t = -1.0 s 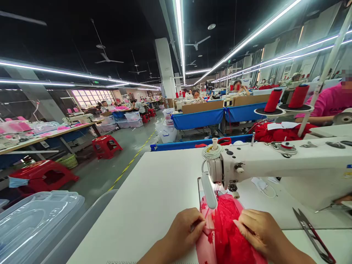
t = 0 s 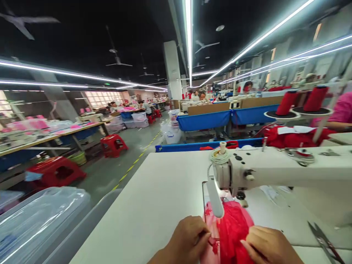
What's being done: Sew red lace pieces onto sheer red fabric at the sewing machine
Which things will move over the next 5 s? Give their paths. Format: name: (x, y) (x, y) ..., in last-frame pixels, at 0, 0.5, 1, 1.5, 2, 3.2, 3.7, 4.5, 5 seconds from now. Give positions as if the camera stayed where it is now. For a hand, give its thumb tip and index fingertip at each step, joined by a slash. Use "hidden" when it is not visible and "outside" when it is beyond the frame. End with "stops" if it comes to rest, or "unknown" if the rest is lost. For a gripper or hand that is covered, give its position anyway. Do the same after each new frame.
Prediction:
red lace piece on sheer red fabric: (228, 233) (230, 229) (230, 230) (230, 228) (230, 227) (230, 230) (232, 233) (244, 262) (242, 254)
left hand: (207, 231)/(206, 240) (207, 230)/(206, 238) (208, 229)/(207, 238) (210, 232)/(208, 238) (212, 236)/(211, 242) (223, 255)/(217, 254) outside/(209, 255) outside outside

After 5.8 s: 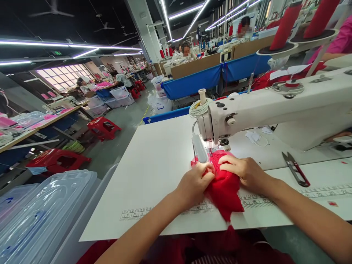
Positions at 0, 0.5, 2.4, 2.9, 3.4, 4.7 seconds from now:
red lace piece on sheer red fabric: (222, 183) (223, 182) (235, 159) (238, 157) (236, 170) (220, 185)
left hand: (204, 178)/(211, 179) (199, 175)/(208, 176) (208, 161)/(200, 159) (214, 164)/(207, 164) (208, 168)/(208, 173) (206, 168)/(213, 166)
right hand: (231, 169)/(223, 174) (228, 166)/(221, 169) (237, 155)/(241, 154) (235, 154)/(238, 156) (232, 164)/(227, 166) (231, 173)/(221, 171)

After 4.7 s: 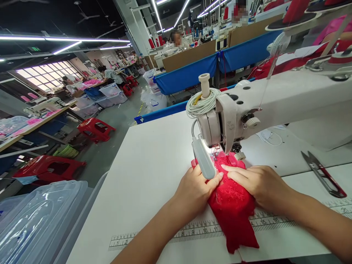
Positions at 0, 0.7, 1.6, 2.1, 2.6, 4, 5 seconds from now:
red lace piece on sheer red fabric: (231, 199) (230, 199) (229, 198) (229, 196) (231, 198) (233, 197) (233, 192)
right hand: (242, 182)/(229, 180) (243, 181)/(230, 180) (242, 176)/(226, 171) (239, 172)/(224, 170) (236, 171)/(235, 180) (239, 172)/(234, 179) (240, 166)/(237, 177)

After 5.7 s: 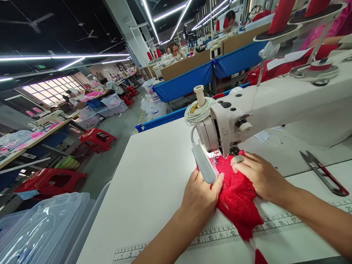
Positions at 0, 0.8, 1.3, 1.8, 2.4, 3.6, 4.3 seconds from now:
red lace piece on sheer red fabric: (237, 196) (235, 192) (234, 194) (239, 193) (239, 190) (234, 186) (230, 175)
left hand: (208, 182)/(221, 174) (213, 181)/(221, 171) (216, 180)/(222, 177) (247, 224)/(224, 182) (248, 228)/(225, 178) (239, 212)/(214, 187) (214, 184)/(213, 194)
right hand: (239, 168)/(239, 177) (247, 168)/(232, 171) (252, 174)/(233, 171) (241, 169)/(244, 180) (240, 166)/(245, 177) (251, 170)/(232, 168) (248, 171)/(237, 170)

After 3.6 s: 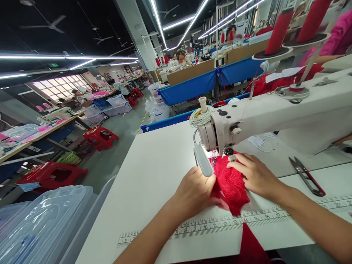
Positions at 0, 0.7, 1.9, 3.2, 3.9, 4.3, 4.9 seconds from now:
red lace piece on sheer red fabric: (228, 183) (225, 174) (226, 174) (227, 170) (227, 182) stops
left hand: (231, 205)/(211, 184) (211, 181)/(209, 188) (206, 176)/(208, 183) unknown
right hand: (244, 171)/(228, 168) (241, 171)/(232, 170) (235, 171)/(230, 172) (240, 167)/(229, 163) (229, 171)/(234, 180) (231, 169)/(235, 180) (232, 173)/(234, 181)

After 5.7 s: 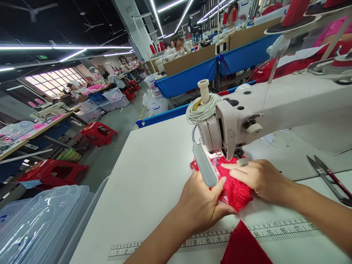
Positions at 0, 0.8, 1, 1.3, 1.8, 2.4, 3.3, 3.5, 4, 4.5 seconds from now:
red lace piece on sheer red fabric: (232, 186) (233, 184) (234, 183) (234, 184) (232, 183) (235, 186) (235, 182) (235, 180) (234, 183) (229, 172)
left hand: (241, 216)/(221, 187) (243, 216)/(222, 176) (246, 221)/(221, 176) (242, 215)/(222, 180) (237, 210)/(220, 181) (243, 221)/(222, 178) (248, 224)/(221, 178) (244, 217)/(221, 175) (225, 187)/(221, 189) (219, 182)/(221, 173)
right hand: (238, 174)/(241, 183) (242, 170)/(232, 176) (239, 168)/(241, 179) (239, 169)/(243, 179) (243, 169)/(239, 178) (243, 170)/(243, 181) (246, 168)/(244, 178) (251, 169)/(242, 176) (252, 174)/(243, 180) (240, 170)/(244, 179)

